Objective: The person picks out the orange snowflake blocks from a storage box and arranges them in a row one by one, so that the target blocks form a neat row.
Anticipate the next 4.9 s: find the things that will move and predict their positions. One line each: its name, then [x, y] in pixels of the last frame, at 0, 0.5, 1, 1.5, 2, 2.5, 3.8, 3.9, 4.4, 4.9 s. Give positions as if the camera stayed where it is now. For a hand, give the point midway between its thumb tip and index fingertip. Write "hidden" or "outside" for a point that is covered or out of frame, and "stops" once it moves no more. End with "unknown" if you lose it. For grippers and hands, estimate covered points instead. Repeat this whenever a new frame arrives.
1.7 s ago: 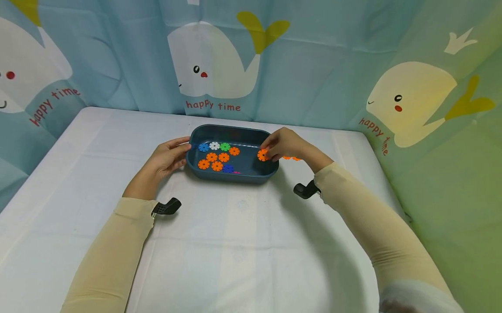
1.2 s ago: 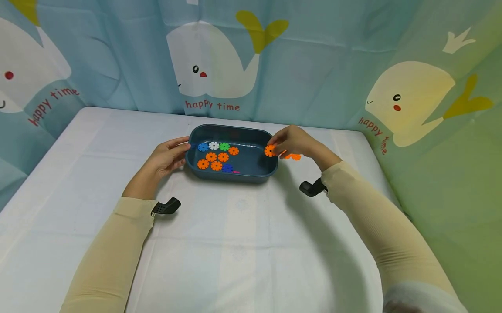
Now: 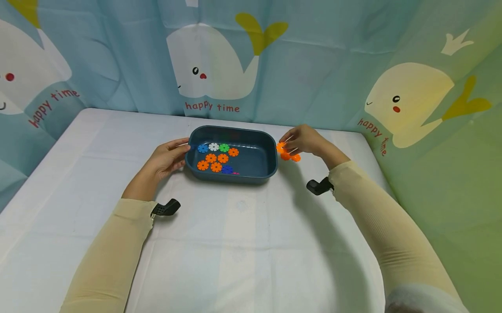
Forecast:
orange snowflake block: [282, 148] [287, 149] [291, 149] [297, 152] [302, 154] [305, 156] stops
right hand: [293, 145] [297, 146] [302, 147] [308, 149] [314, 152] [316, 154] [318, 154] [317, 151] [292, 138] [263, 137]

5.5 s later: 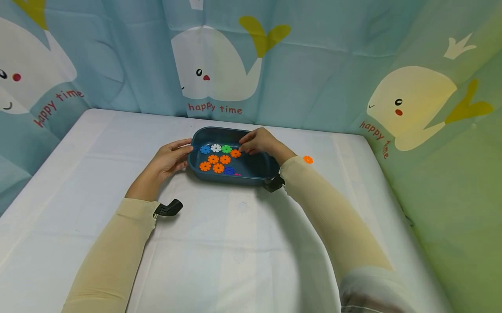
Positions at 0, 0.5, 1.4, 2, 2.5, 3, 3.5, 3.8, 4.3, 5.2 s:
orange snowflake block: [236, 154] [236, 154] [236, 153] [236, 153] [237, 152] [240, 151] [241, 152] [244, 150] [246, 148] [260, 144]
right hand: [249, 146] [248, 150] [246, 153] [246, 154] [247, 153] [251, 151] [252, 150] [255, 149] [257, 146] [271, 142]

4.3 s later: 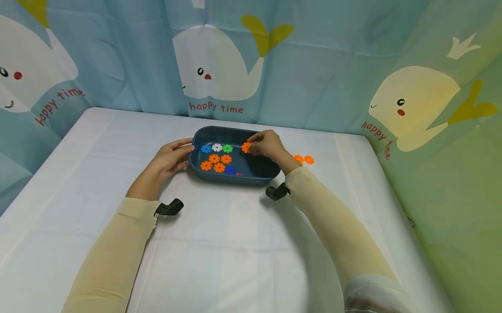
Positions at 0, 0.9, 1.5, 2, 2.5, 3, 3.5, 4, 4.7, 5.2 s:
orange snowflake block: [247, 148] [261, 144] [270, 143] [278, 144] [282, 145] [288, 149] [295, 152] [302, 153] [313, 155] [318, 158]
right hand: [258, 146] [272, 141] [282, 141] [290, 141] [294, 143] [301, 146] [307, 149] [315, 150] [325, 153] [331, 156]

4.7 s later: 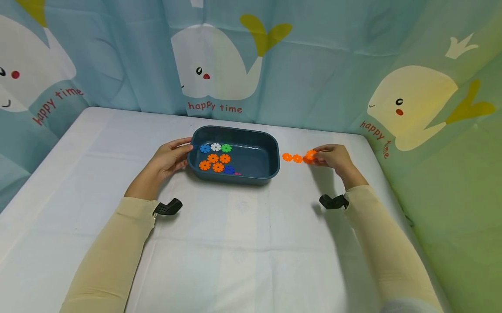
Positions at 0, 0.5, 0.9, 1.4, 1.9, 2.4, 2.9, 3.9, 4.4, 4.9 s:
right hand: [324, 153] [329, 156] [332, 157] [331, 157] [332, 158] [324, 152] [304, 146] [264, 144] [246, 147] [241, 152]

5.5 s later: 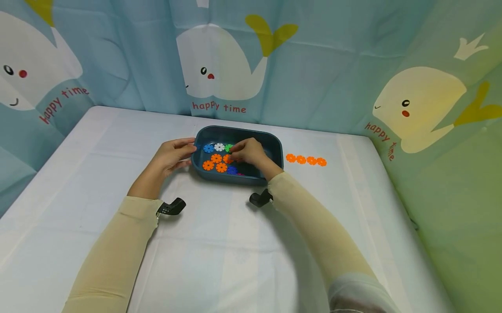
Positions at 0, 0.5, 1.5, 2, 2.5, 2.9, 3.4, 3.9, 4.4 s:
orange snowflake block: [228, 159] [228, 159] [229, 158] [230, 158] [230, 158] [232, 158] [236, 158] [241, 158] [245, 156]
right hand: [239, 155] [238, 156] [239, 158] [238, 158] [239, 158] [240, 158] [246, 156] [252, 156] [256, 154]

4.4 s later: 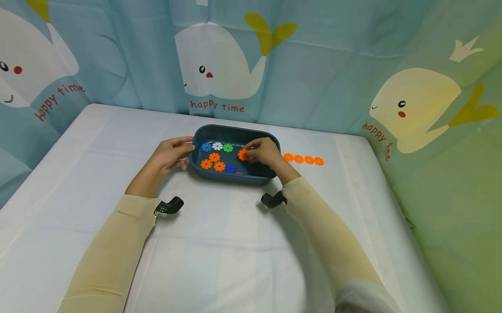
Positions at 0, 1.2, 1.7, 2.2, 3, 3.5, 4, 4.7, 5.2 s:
orange snowflake block: [243, 155] [253, 153] [259, 154] [266, 154] [277, 153] [287, 153] [291, 157] [288, 165] [289, 167]
right hand: [254, 153] [264, 151] [271, 151] [278, 152] [289, 152] [299, 151] [303, 154] [303, 162] [301, 164]

